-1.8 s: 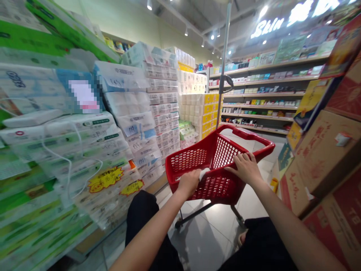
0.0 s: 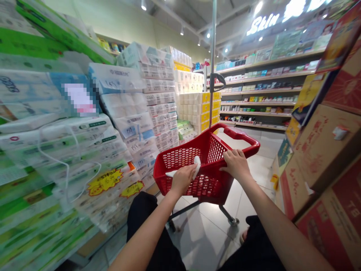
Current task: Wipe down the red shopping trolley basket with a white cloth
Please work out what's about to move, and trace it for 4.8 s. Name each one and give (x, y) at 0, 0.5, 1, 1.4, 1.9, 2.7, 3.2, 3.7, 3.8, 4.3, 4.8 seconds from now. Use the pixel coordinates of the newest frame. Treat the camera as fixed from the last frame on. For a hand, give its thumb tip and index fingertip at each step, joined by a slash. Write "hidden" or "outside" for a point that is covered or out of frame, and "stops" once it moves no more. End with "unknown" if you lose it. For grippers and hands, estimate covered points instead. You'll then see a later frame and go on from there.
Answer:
white cloth: (191, 167) (207, 160) (187, 167) (209, 161) (175, 168) (191, 164) (206, 162) (198, 166) (196, 168) (209, 172) (206, 163)
left hand: (196, 173)/(199, 165) (211, 164)/(214, 157) (197, 169)/(200, 160) (216, 165)/(222, 156) (186, 173)/(191, 163) (197, 169)/(203, 160) (214, 178)/(223, 172) (204, 182)/(215, 178) (200, 184)/(210, 180) (215, 183)/(224, 184) (202, 176)/(212, 173)
right hand: (221, 166)/(225, 159) (218, 164)/(221, 158) (221, 165)/(225, 158) (223, 165)/(225, 158) (221, 166)/(225, 158) (222, 165)/(226, 158) (218, 159)/(225, 159) stops

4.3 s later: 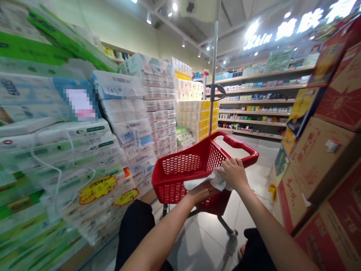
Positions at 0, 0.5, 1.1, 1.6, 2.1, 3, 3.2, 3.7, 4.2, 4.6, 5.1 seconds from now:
red shopping trolley: (200, 178) (202, 179) (202, 179) (198, 180) (200, 180) (210, 177) (212, 177) (213, 177) (214, 177) (211, 176) (209, 175)
white cloth: (206, 181) (203, 171) (209, 174) (191, 178) (210, 174) (188, 176) (190, 177) (180, 178) (190, 180) (196, 177) (177, 181)
left hand: (212, 192)/(222, 194) (199, 185)/(209, 182) (210, 178)/(212, 172) (192, 181)/(192, 180) (213, 176)/(211, 173) (190, 178)/(188, 178) (191, 181)/(190, 179) (175, 184)/(176, 184) (200, 180)/(200, 178) (198, 180)/(198, 178) (173, 186)/(174, 184)
right hand: (217, 168)/(223, 168) (217, 168)/(224, 169) (220, 168)/(225, 168) (216, 168)/(222, 170) (218, 167)/(222, 169) (206, 173)/(209, 174) (211, 174)/(213, 177) (212, 174)/(213, 177) (212, 175)/(213, 176) (209, 175)/(210, 176) (208, 174)/(209, 177)

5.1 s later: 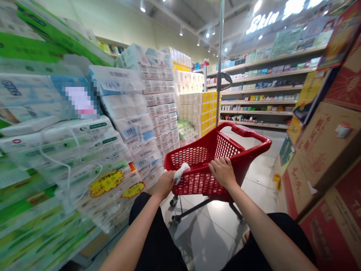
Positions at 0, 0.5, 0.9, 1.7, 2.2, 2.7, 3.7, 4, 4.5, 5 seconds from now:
white cloth: (180, 172) (195, 172) (199, 170) (190, 175) (201, 180) (188, 180) (194, 188) (186, 183) (195, 190) (189, 183)
left hand: (177, 178)/(178, 176) (207, 171)/(206, 170) (201, 173)/(200, 171) (190, 179)/(188, 177) (200, 189)/(201, 183) (185, 186)/(187, 182) (194, 197)/(194, 190) (184, 190)/(185, 184) (201, 195)/(197, 188) (186, 187)/(186, 182)
right hand: (211, 165)/(212, 167) (213, 167)/(214, 167) (216, 166)/(216, 167) (209, 166)/(209, 168) (210, 174)/(209, 179) (210, 175)/(213, 179) (207, 179)/(210, 182) (208, 177)/(209, 182) (206, 181)/(209, 186) (208, 179)/(209, 186)

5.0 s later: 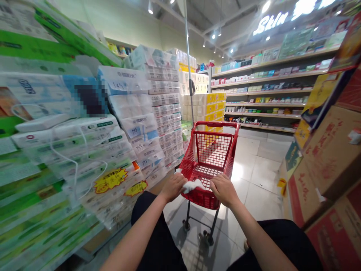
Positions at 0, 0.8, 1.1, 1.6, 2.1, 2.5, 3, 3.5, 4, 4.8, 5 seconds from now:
white cloth: (192, 184) (200, 192) (196, 186) (207, 191) (201, 185) (205, 184) (215, 184) (209, 174) (222, 182) (218, 178) (222, 181)
left hand: (188, 189)/(188, 183) (204, 197)/(200, 191) (195, 190)/(192, 185) (212, 197)/(209, 190) (194, 190)/(197, 185) (212, 195)/(210, 190) (208, 187)/(212, 184) (206, 175)/(209, 171) (220, 187)/(225, 183) (218, 184)/(221, 177) (220, 187)/(226, 181)
right hand: (211, 182)/(212, 188) (214, 186)/(215, 192) (214, 183)/(215, 190) (218, 188)/(218, 191) (223, 188)/(224, 192) (219, 189)/(217, 190) (232, 193)/(229, 194) (225, 188)/(225, 190) (231, 189)/(229, 193) stops

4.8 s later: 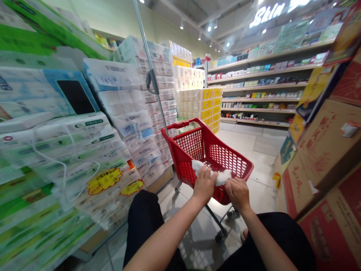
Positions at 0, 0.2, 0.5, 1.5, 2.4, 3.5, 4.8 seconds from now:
red shopping trolley: (204, 163) (203, 163) (202, 163) (198, 163) (199, 163) (199, 163) (197, 167)
white cloth: (214, 175) (218, 178) (198, 161) (214, 176) (183, 156) (220, 182) (232, 190)
left hand: (214, 180)/(218, 173) (216, 184)/(222, 177) (192, 164)/(198, 160) (226, 188)/(226, 176) (181, 158)/(185, 157) (225, 193)/(226, 173) (197, 176)/(199, 171)
right hand: (227, 182)/(227, 188) (228, 183)/(227, 189) (225, 183)/(225, 188) (228, 184)/(227, 191) (227, 184)/(226, 189) (220, 180)/(221, 165) (241, 192)/(235, 186)

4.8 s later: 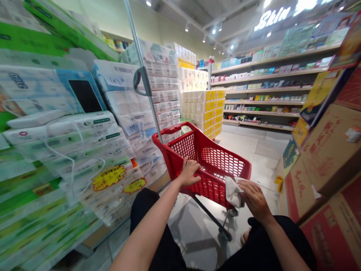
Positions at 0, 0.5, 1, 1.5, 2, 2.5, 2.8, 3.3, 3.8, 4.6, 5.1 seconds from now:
white cloth: (234, 191) (243, 171) (239, 189) (244, 170) (232, 187) (242, 176) (235, 170) (231, 172) (239, 176) (245, 179) (225, 180)
left hand: (200, 176)/(201, 171) (209, 176)/(201, 171) (206, 178)/(199, 174) (206, 179)/(198, 174) (208, 176)/(200, 172) (206, 169)/(209, 164) (208, 167)/(202, 168) (208, 168)/(204, 169) (213, 166)/(207, 168) (214, 167)/(209, 169) (211, 168)/(206, 170)
right hand: (243, 194)/(237, 187) (248, 172)/(243, 168) (245, 191)/(240, 185) (251, 172)/(248, 166) (241, 193)/(238, 184) (251, 180)/(247, 174) (243, 176)/(242, 166) (237, 177)/(233, 166) (239, 179)/(245, 174) (244, 177)/(248, 175) (226, 181)/(224, 176)

